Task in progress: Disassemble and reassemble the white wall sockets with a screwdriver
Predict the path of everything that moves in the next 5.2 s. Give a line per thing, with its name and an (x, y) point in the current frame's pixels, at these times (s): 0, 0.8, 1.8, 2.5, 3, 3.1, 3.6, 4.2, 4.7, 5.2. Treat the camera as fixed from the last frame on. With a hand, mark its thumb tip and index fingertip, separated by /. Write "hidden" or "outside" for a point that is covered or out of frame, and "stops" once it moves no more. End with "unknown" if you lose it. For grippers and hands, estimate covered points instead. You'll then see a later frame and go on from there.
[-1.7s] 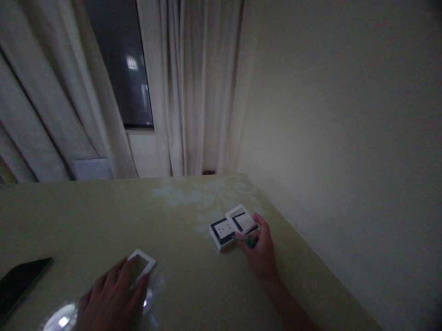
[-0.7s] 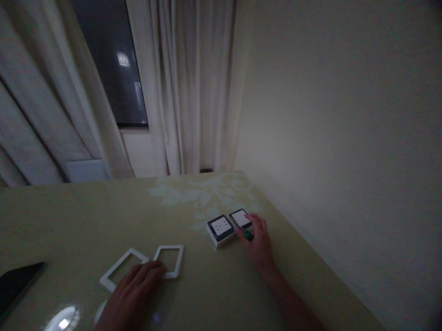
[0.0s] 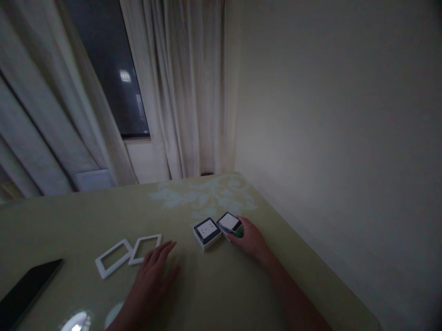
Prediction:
green-handled screwdriver: (235, 232) (220, 238) (211, 231) (208, 234) (213, 242) (218, 241) (227, 240) (228, 240) (224, 238) (219, 248)
wall switch body with dark face: (230, 224) (209, 282) (192, 272) (193, 270) (196, 269) (196, 270) (194, 269) (193, 269) (193, 270) (199, 270)
left hand: (172, 264)/(175, 245) (207, 321)/(205, 252) (193, 290)/(197, 251) (200, 283)/(198, 254) (205, 275)/(200, 254) (205, 273)/(201, 253) (203, 269)/(200, 253) (201, 271)/(198, 253) (202, 270)/(200, 253) (206, 272)/(201, 254)
right hand: (228, 235)/(233, 216) (225, 241)/(213, 232) (207, 216)/(211, 219) (206, 215)/(208, 221) (215, 217)/(220, 235) (223, 215)/(227, 232) (238, 214)/(238, 228) (238, 215)/(237, 230) (234, 211)/(235, 227) (229, 222)/(228, 235)

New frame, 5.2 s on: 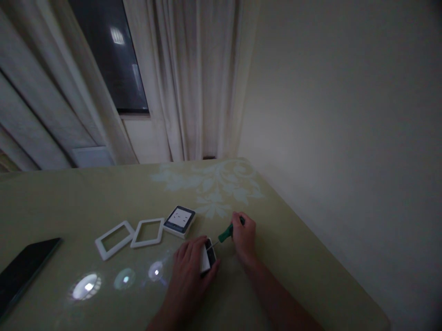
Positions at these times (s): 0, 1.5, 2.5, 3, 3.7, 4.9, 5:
green-handled screwdriver: (225, 235) (239, 231) (228, 240) (229, 233) (240, 233) (208, 233) (211, 232)
wall switch body with dark face: (205, 257) (202, 262) (205, 260) (203, 262) (200, 263) (203, 267) (203, 266)
white switch rocker plate: (205, 259) (139, 254) stops
white switch rocker plate: hidden (195, 264) hidden hidden (117, 261) stops
left hand: (211, 258)/(207, 241) (197, 281)/(204, 238) (216, 271)/(207, 238) (204, 255)/(204, 243) (205, 272)/(202, 236) (210, 280)/(209, 245) (210, 280)/(209, 244)
right hand: (237, 210)/(235, 223) (248, 204)/(248, 217) (243, 216)/(239, 229) (242, 209)/(239, 222) (252, 205)/(250, 219) (199, 234)/(204, 237) (201, 235)/(202, 233)

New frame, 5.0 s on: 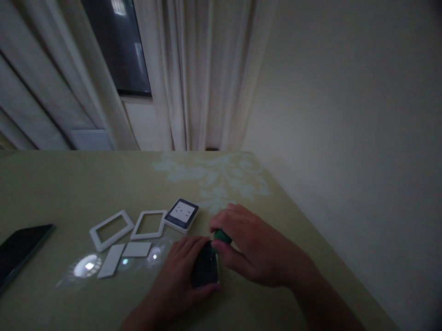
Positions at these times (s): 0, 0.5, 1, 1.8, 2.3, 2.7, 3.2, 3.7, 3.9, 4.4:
green-handled screwdriver: (221, 237) (224, 238) (217, 242) (223, 238) (221, 242) (217, 236) (217, 236) (228, 239) (220, 234) (210, 233)
left hand: (212, 280)/(212, 243) (212, 280)/(211, 243) (212, 280)/(211, 241) (214, 280)/(212, 243) (213, 282)/(211, 241) (215, 282)/(211, 242) (210, 260)/(215, 245) (216, 249)/(213, 256) (216, 249)/(212, 254) (212, 250)/(209, 260)
right hand: (210, 242)/(209, 237) (211, 236)/(221, 235) (210, 246)/(201, 238) (211, 238)/(217, 228) (220, 243)/(210, 229) (218, 238)/(194, 213) (212, 243)/(190, 226) (208, 236)/(197, 216) (202, 240)/(196, 215) (200, 245)/(198, 223)

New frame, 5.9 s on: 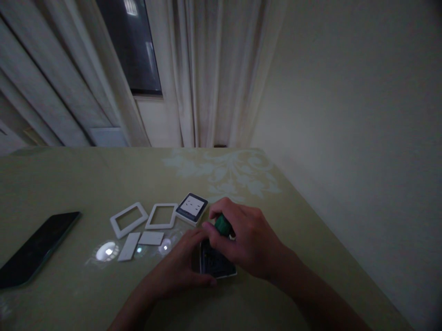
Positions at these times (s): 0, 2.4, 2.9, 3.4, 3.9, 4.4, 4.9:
green-handled screwdriver: (222, 226) (209, 242) (208, 243) (206, 235) (212, 232) (210, 233) (214, 231)
right hand: (205, 226)/(210, 222) (204, 247)/(190, 226) (206, 247)/(190, 224) (203, 242)/(181, 213) (203, 242)/(184, 209) (199, 241)/(186, 210) (199, 238)/(189, 204)

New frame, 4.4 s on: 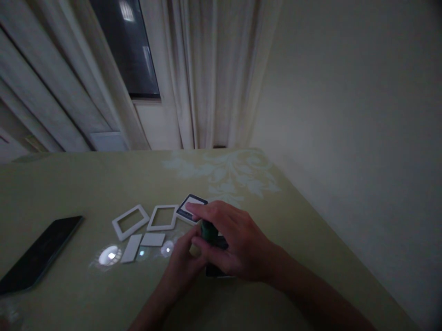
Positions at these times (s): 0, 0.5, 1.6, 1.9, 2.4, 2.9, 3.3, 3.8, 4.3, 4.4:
green-handled screwdriver: (209, 232) (212, 230) (208, 226) (210, 227) (209, 223) (240, 216) (270, 227) (252, 262) (249, 266) (249, 269)
left hand: (212, 245)/(208, 245) (210, 248)/(208, 248) (213, 245)/(203, 258) (213, 247)/(205, 251) (204, 232)/(205, 232) unknown
right hand: (198, 240)/(185, 210) (198, 237)/(187, 204) (197, 239)/(188, 203) (197, 238)/(189, 203) (197, 234)/(191, 201) (228, 219)/(237, 181) (267, 215)/(283, 183) (236, 233)/(236, 225) (234, 241)/(232, 232) (233, 242)/(230, 233)

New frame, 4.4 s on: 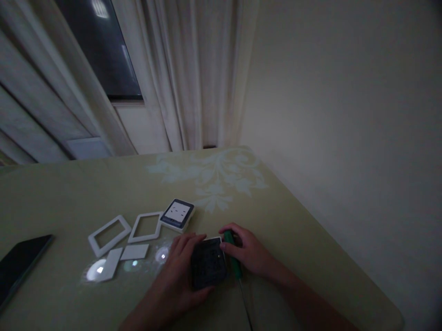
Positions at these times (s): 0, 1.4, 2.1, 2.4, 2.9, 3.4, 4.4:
green-handled screwdriver: (238, 270) (238, 269) (248, 232) (259, 228) (257, 231) (257, 243) (226, 230)
left hand: (203, 279)/(207, 238) (204, 271)/(205, 245) (211, 282)/(211, 250) (211, 281)/(211, 249) (211, 280)/(211, 250) (212, 279)/(212, 251) (211, 277)/(209, 246)
right hand: (220, 245)/(219, 235) (220, 239)/(220, 231) (259, 208)/(254, 198) (276, 209)/(273, 195) (274, 216)/(274, 199) (274, 241)/(276, 216) (230, 226)/(214, 209)

